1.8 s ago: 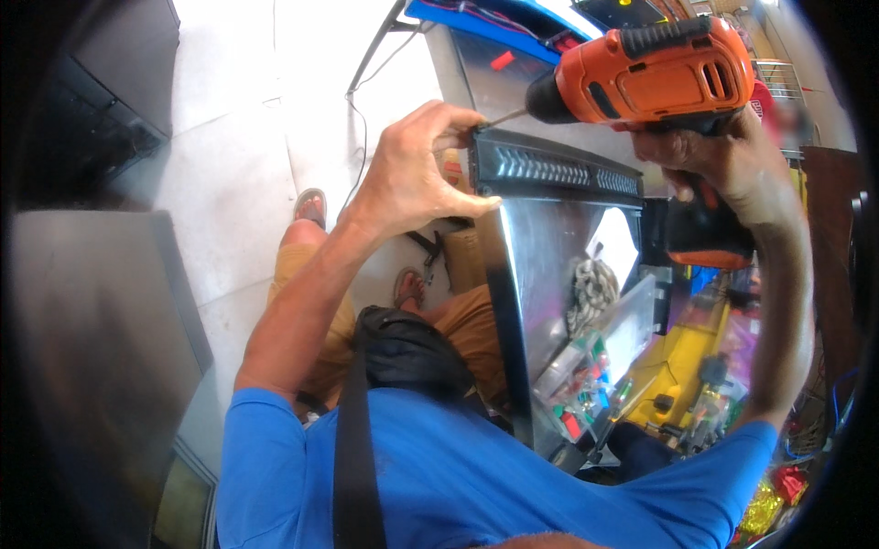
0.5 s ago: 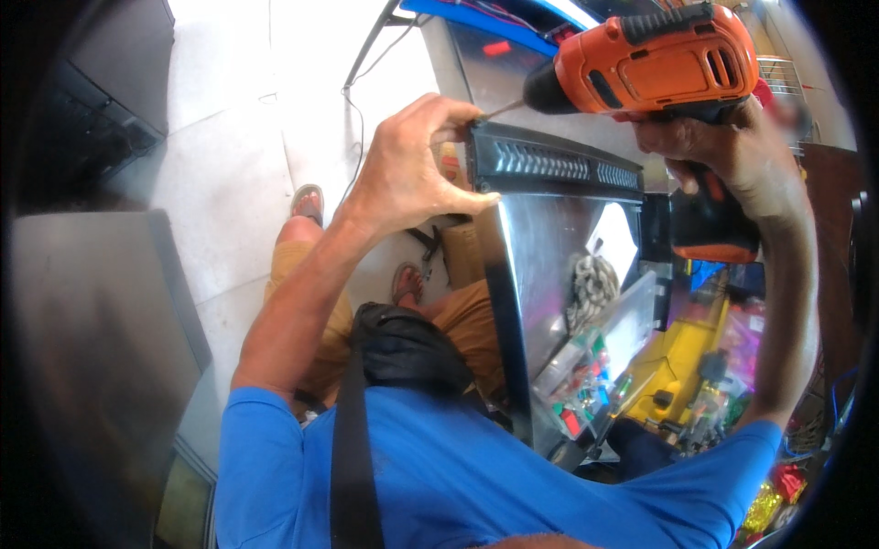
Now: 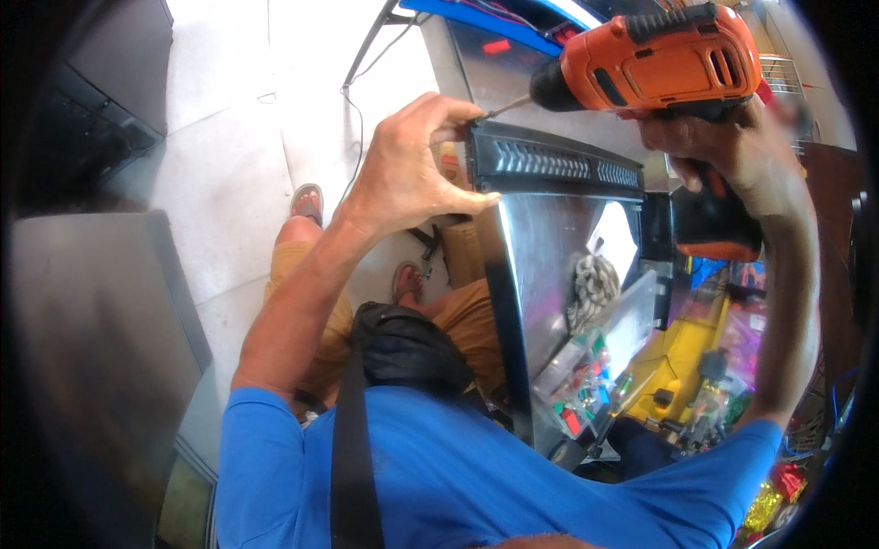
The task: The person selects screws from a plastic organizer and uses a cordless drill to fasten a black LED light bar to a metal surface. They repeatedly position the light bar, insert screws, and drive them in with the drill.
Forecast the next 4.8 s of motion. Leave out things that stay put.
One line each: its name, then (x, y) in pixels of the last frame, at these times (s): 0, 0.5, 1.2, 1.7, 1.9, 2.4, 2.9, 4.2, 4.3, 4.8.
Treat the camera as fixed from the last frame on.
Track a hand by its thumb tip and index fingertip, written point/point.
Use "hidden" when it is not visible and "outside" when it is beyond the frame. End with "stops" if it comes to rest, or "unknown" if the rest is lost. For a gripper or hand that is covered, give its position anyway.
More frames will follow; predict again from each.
orange cordless drill: (666, 73) (664, 73) (663, 72) (658, 70) (659, 69) (660, 72) (662, 73) (649, 67) stops

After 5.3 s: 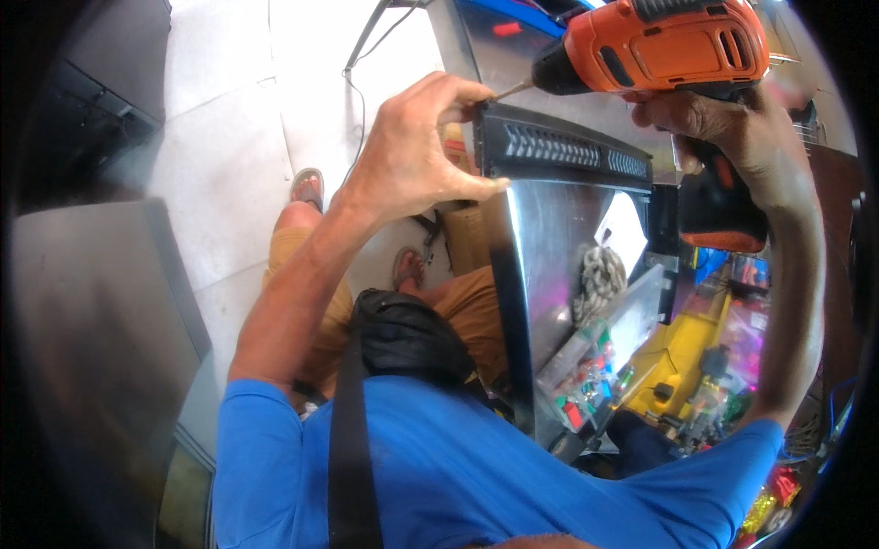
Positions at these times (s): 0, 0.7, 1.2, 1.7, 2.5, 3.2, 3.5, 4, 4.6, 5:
orange cordless drill: (672, 59) (679, 65) (685, 78) (618, 245) (584, 284) stops
black slotted metal panel: (566, 150) (566, 149) (567, 150) (566, 145) (582, 141) (554, 135) (556, 109) (556, 26) (659, 322) (661, 240)
left hand: (496, 180)/(487, 98) (497, 178)/(486, 98) (497, 181)/(487, 101) (494, 170)/(480, 89) (480, 161)/(468, 84) (484, 158)/(467, 71) (500, 127)/(490, 42) (549, 94)/outside outside (518, 119)/(577, 7)
right hand: (650, 122)/(649, 88) (653, 132)/(647, 100) (652, 138)/(649, 105) (602, 260)/(634, 189) (471, 74)/(480, 71) (615, 217)/(622, 197) (553, 286)/(606, 205) (636, 273)/(638, 213) (664, 324)/(660, 321) (681, 305)/(696, 292)

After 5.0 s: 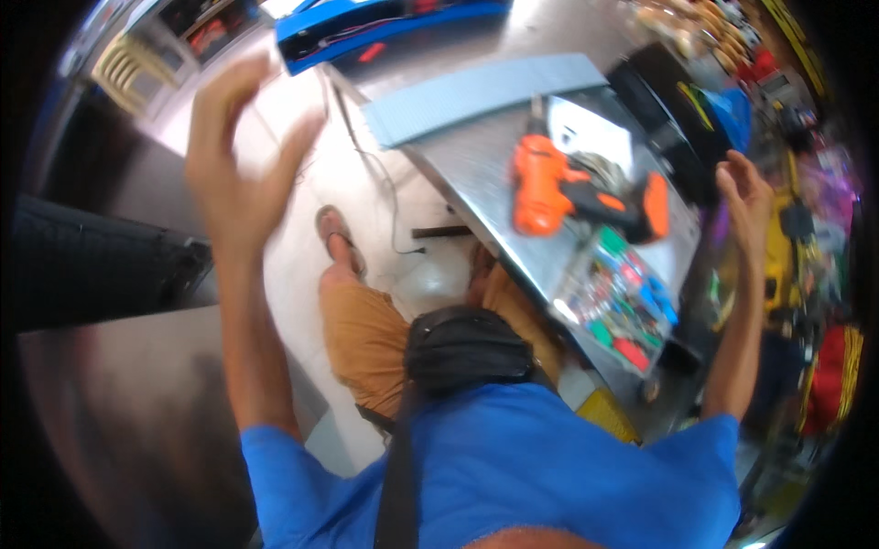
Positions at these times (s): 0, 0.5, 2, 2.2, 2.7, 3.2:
blue housing with wiring: (385, 25) (393, 24) (314, 107) (331, 89) (359, 67) (352, 51)
left hand: (302, 120)/(267, 67) (312, 47)/(299, 22) (233, 177)/(221, 148) (265, 170)/(239, 133) (287, 134)/(260, 78) (291, 115)/(257, 68)
right hand: (717, 176)/(727, 154) (510, 143)/(481, 98) (302, 79)/(342, 48) (312, 67)/(358, 39) (472, 157)/(438, 77) (446, 131)/(413, 70)

